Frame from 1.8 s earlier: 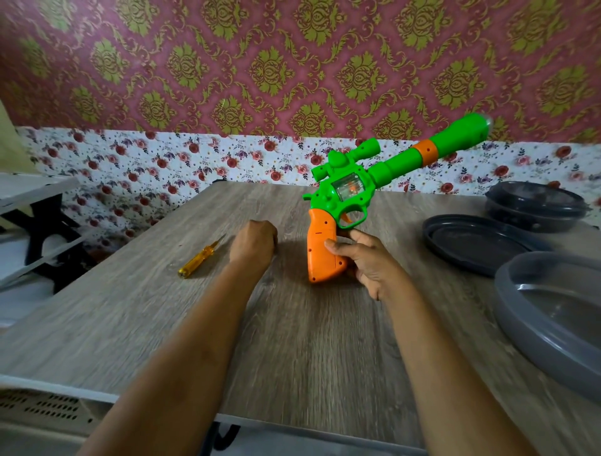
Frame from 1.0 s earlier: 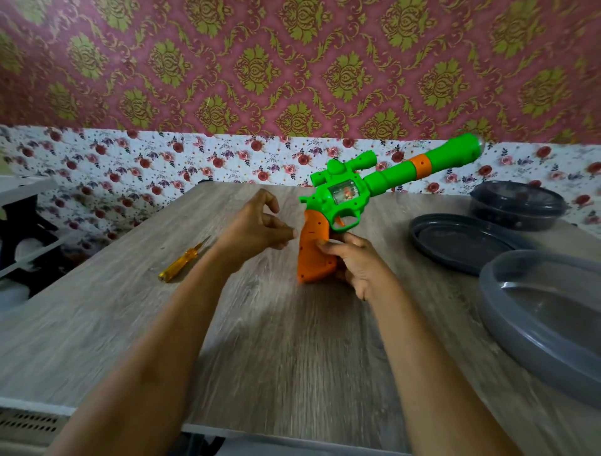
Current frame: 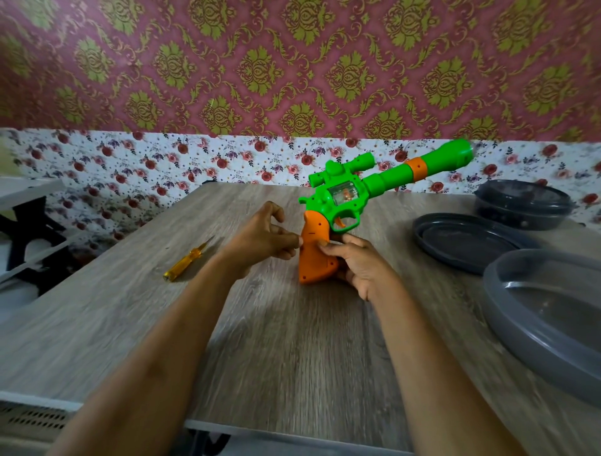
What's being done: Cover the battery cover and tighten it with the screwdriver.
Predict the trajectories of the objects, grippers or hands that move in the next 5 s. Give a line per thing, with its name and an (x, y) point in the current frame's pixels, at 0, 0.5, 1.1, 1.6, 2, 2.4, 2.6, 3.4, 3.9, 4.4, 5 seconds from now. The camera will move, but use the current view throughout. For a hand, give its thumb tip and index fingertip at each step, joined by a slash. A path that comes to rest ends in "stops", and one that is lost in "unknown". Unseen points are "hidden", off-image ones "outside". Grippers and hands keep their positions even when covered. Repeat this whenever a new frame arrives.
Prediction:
green and orange toy gun: (355, 191) (355, 190) (356, 192) (356, 193) (353, 194) (350, 195) (349, 195) (373, 197) (372, 192) (425, 207) (417, 207)
yellow screwdriver: (187, 260) (187, 260) (187, 260) (187, 260) (187, 260) (205, 246) (199, 249) (289, 197) (290, 203) (334, 287) (341, 293)
left hand: (301, 238)/(287, 220) (299, 243)/(289, 224) (306, 243)/(287, 227) (299, 241)/(300, 239) (300, 244)/(296, 231) (202, 253)/(179, 245) (184, 256)/(177, 250) (286, 191)/(283, 160) (290, 198)/(291, 164) (315, 272)/(305, 235) (317, 275)/(306, 244)
right hand: (313, 243)/(315, 234) (314, 242)/(315, 231) (312, 242)/(326, 235) (314, 243)/(315, 235) (311, 244)/(312, 236) (312, 246)/(314, 238) (312, 246)/(314, 237) (324, 239)/(327, 232) (330, 247)/(328, 237) (372, 280)/(362, 263) (368, 275)/(363, 259)

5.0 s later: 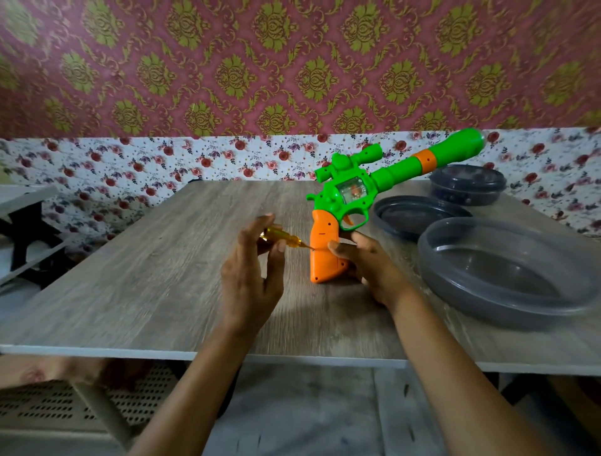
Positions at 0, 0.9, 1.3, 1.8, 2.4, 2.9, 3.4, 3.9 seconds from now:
yellow screwdriver: (285, 238) (287, 240) (293, 240) (286, 229) (313, 236) (310, 228) (306, 238) (305, 239)
left hand: (279, 238)/(268, 214) (282, 240)/(273, 216) (293, 244)/(289, 216) (279, 226)/(269, 206) (308, 219)/(307, 206) (309, 221)/(302, 203) (306, 227)/(295, 219) (301, 229)/(287, 218)

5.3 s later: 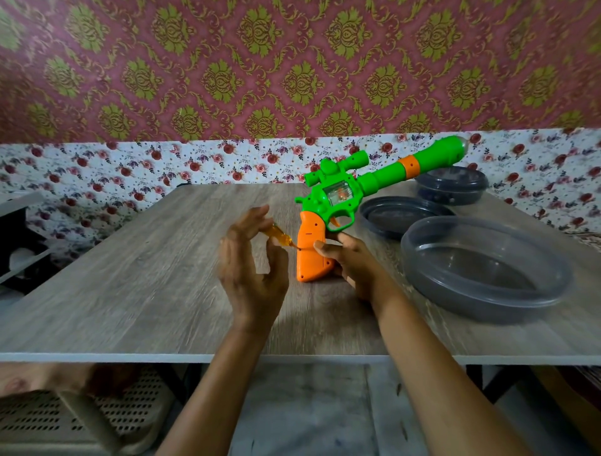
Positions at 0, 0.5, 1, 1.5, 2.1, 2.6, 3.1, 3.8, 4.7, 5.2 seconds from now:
left hand: (270, 233)/(266, 217) (275, 231)/(270, 211) (278, 230)/(273, 204) (268, 228)/(267, 206) (278, 227)/(273, 209) (282, 229)/(271, 210) (280, 227)/(272, 210) (264, 225)/(259, 207) (272, 227)/(260, 208) (279, 227)/(265, 216)

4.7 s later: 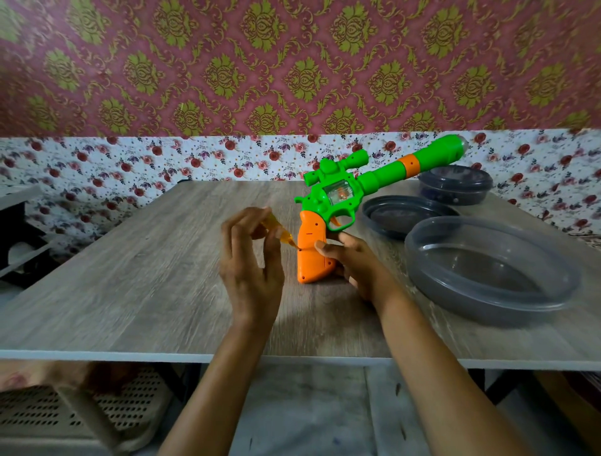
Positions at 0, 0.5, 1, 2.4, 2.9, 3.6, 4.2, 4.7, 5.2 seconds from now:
left hand: (274, 225)/(262, 206) (281, 225)/(267, 214) (279, 224)/(262, 212) (268, 226)/(264, 201) (271, 225)/(258, 201) (272, 225)/(261, 217) (279, 225)/(267, 211) (273, 225)/(259, 206) (262, 223)/(254, 202)

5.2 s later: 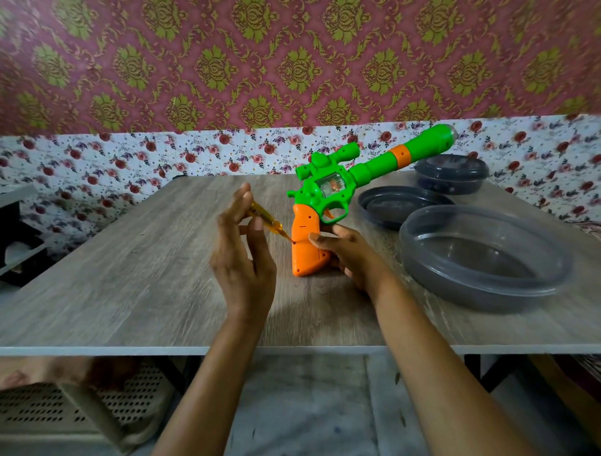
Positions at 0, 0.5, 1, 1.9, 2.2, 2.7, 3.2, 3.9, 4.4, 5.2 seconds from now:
green and orange toy gun: (341, 181) (342, 182) (341, 183) (340, 182) (333, 183) (321, 194) (312, 200) (286, 217) (283, 217) (186, 209)
yellow screwdriver: (269, 220) (269, 223) (269, 225) (281, 220) (249, 213) (259, 213) (261, 218) (245, 229) (236, 257) (160, 223)
left hand: (254, 214)/(246, 194) (260, 216)/(251, 201) (258, 218)/(252, 209) (289, 222)/(280, 194) (250, 220)/(235, 190) (286, 208)/(271, 197) (283, 218)/(274, 206) (264, 225)/(257, 234) (285, 234)/(275, 212) (178, 223)/(174, 205)
right hand: (307, 236)/(307, 226) (306, 235)/(307, 224) (308, 236)/(307, 225) (308, 237)/(307, 225) (304, 239)/(303, 233) (293, 247)/(294, 240) (288, 253)/(287, 244) (290, 256)/(288, 241) (301, 256)/(297, 214) (265, 246)/(266, 229)

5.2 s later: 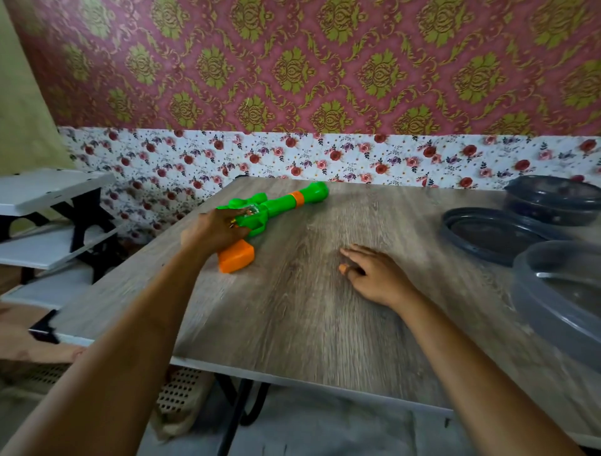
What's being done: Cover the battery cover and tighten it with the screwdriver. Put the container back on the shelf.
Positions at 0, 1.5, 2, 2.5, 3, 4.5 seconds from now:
yellow screwdriver: (231, 225) (447, 246) (464, 155) (422, 277) (451, 267) hidden
dark round container lid: (502, 237) (496, 229) (504, 151) (513, 254) (564, 267) (566, 271)
left hand: (249, 227)/(245, 207) (477, 243)/(468, 251) (492, 142)/(476, 154) (443, 228)/(443, 233) (504, 243)/(491, 253) (537, 247)/(482, 273)
right hand: (340, 263)/(339, 243) outside outside outside outside outside

